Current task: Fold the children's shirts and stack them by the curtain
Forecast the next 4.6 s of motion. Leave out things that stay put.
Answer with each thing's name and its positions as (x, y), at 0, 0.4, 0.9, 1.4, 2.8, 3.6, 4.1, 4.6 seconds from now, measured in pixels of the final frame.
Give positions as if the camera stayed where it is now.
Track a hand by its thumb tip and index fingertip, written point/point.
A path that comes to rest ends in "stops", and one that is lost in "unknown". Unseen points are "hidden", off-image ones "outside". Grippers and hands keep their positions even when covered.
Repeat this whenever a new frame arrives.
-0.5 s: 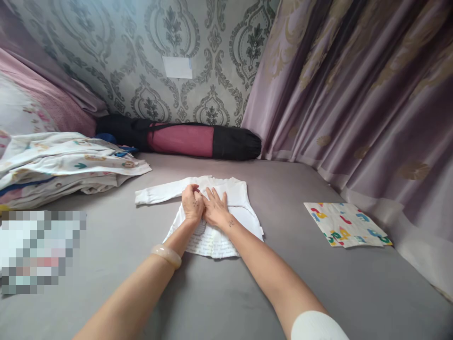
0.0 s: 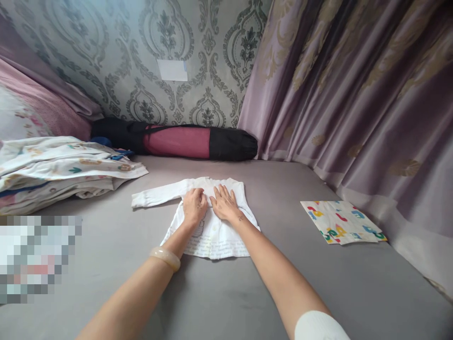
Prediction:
left hand: (201, 195)/(205, 192) (207, 195)/(208, 194) (198, 199)/(202, 191) (196, 186)/(201, 182) (201, 184)/(204, 181) (208, 186)/(210, 187) (212, 188)/(212, 187) (213, 194)/(210, 187)
right hand: (211, 196)/(214, 188) (219, 193)/(226, 184) (243, 187)/(235, 184) (245, 182)/(242, 184) (210, 191)/(211, 181) (224, 191)/(231, 183) (232, 192)/(242, 184) (233, 192)/(243, 185)

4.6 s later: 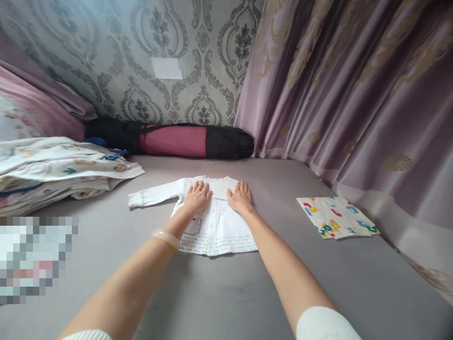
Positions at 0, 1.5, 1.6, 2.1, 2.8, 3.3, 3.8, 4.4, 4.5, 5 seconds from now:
left hand: (209, 192)/(207, 185) (193, 201)/(197, 188) (194, 202)/(198, 189) (174, 191)/(179, 186) (137, 194)/(125, 197) (135, 195)/(130, 198) (129, 194)/(125, 195) (132, 172)/(129, 172) (138, 165)/(135, 165) (174, 161)/(171, 162)
right hand: (229, 190)/(240, 183) (200, 192)/(202, 183) (201, 192)/(202, 184) (199, 190)/(201, 184) (200, 188)/(197, 182) (200, 177)/(198, 177) (203, 178)/(200, 177) (180, 190)/(188, 180) (178, 192)/(188, 180) (226, 174)/(214, 177)

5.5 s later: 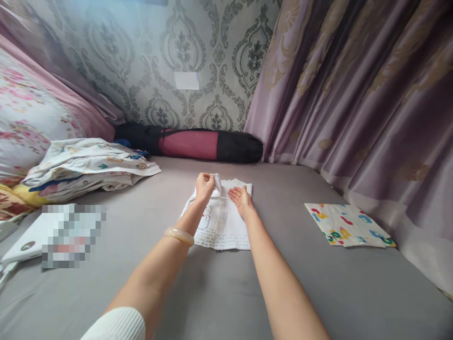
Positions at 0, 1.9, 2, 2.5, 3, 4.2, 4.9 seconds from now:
left hand: (213, 176)/(211, 177) (217, 189)/(210, 182) (217, 189)/(210, 182) (218, 191)/(218, 184) (219, 191)/(218, 183) (214, 188)/(211, 185) (194, 200)/(192, 195)

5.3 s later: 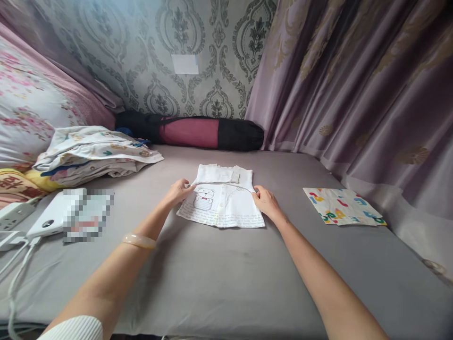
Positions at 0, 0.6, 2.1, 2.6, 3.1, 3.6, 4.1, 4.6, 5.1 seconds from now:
white children's shirt with bear pocket: (223, 195) (224, 195) (225, 182) (224, 178) stops
left hand: (195, 187)/(190, 185) (191, 214)/(195, 208) (195, 175)/(195, 175) (196, 167)/(198, 168) (198, 167)/(200, 167) (198, 169)/(197, 170) (211, 170)/(214, 168) (212, 165)/(212, 167) (217, 181)/(218, 179)
right hand: (254, 194)/(253, 189) (263, 219)/(253, 212) (254, 182)/(251, 181) (254, 173)/(253, 172) (250, 176)/(248, 173) (254, 173)/(254, 168) (240, 172)/(237, 168) (240, 170)/(237, 170) (240, 181)/(235, 180)

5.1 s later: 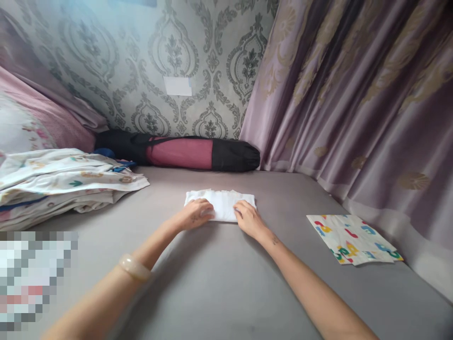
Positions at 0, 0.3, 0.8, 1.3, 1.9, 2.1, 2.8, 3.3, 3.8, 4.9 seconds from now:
white children's shirt with bear pocket: (221, 206) (221, 206) (221, 209) (221, 237) stops
left hand: (211, 213)/(212, 209) (197, 218)/(209, 218) (189, 219)/(205, 215) (178, 256)/(202, 245) (216, 230)/(219, 220) (216, 230)/(217, 218) (205, 227)/(200, 214) (196, 228)/(190, 214) (217, 230)/(215, 217) (213, 232)/(212, 220)
right hand: (238, 211)/(232, 209) (247, 223)/(234, 215) (255, 223)/(238, 216) (265, 257)/(243, 247) (219, 232)/(216, 217) (220, 232)/(217, 217) (235, 231)/(240, 216) unknown

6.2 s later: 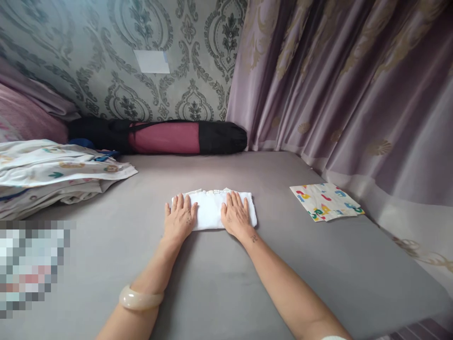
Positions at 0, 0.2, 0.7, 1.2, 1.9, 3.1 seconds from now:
left hand: (195, 205)/(189, 197) (195, 205)/(188, 198) (187, 203)/(179, 194) (185, 203)/(180, 195) (188, 205)/(190, 201) (169, 201)/(173, 199)
right hand: (224, 204)/(227, 193) (224, 204)/(227, 194) (235, 201)/(243, 192) (233, 201)/(237, 191) (223, 205)/(224, 195) (195, 208)/(197, 197)

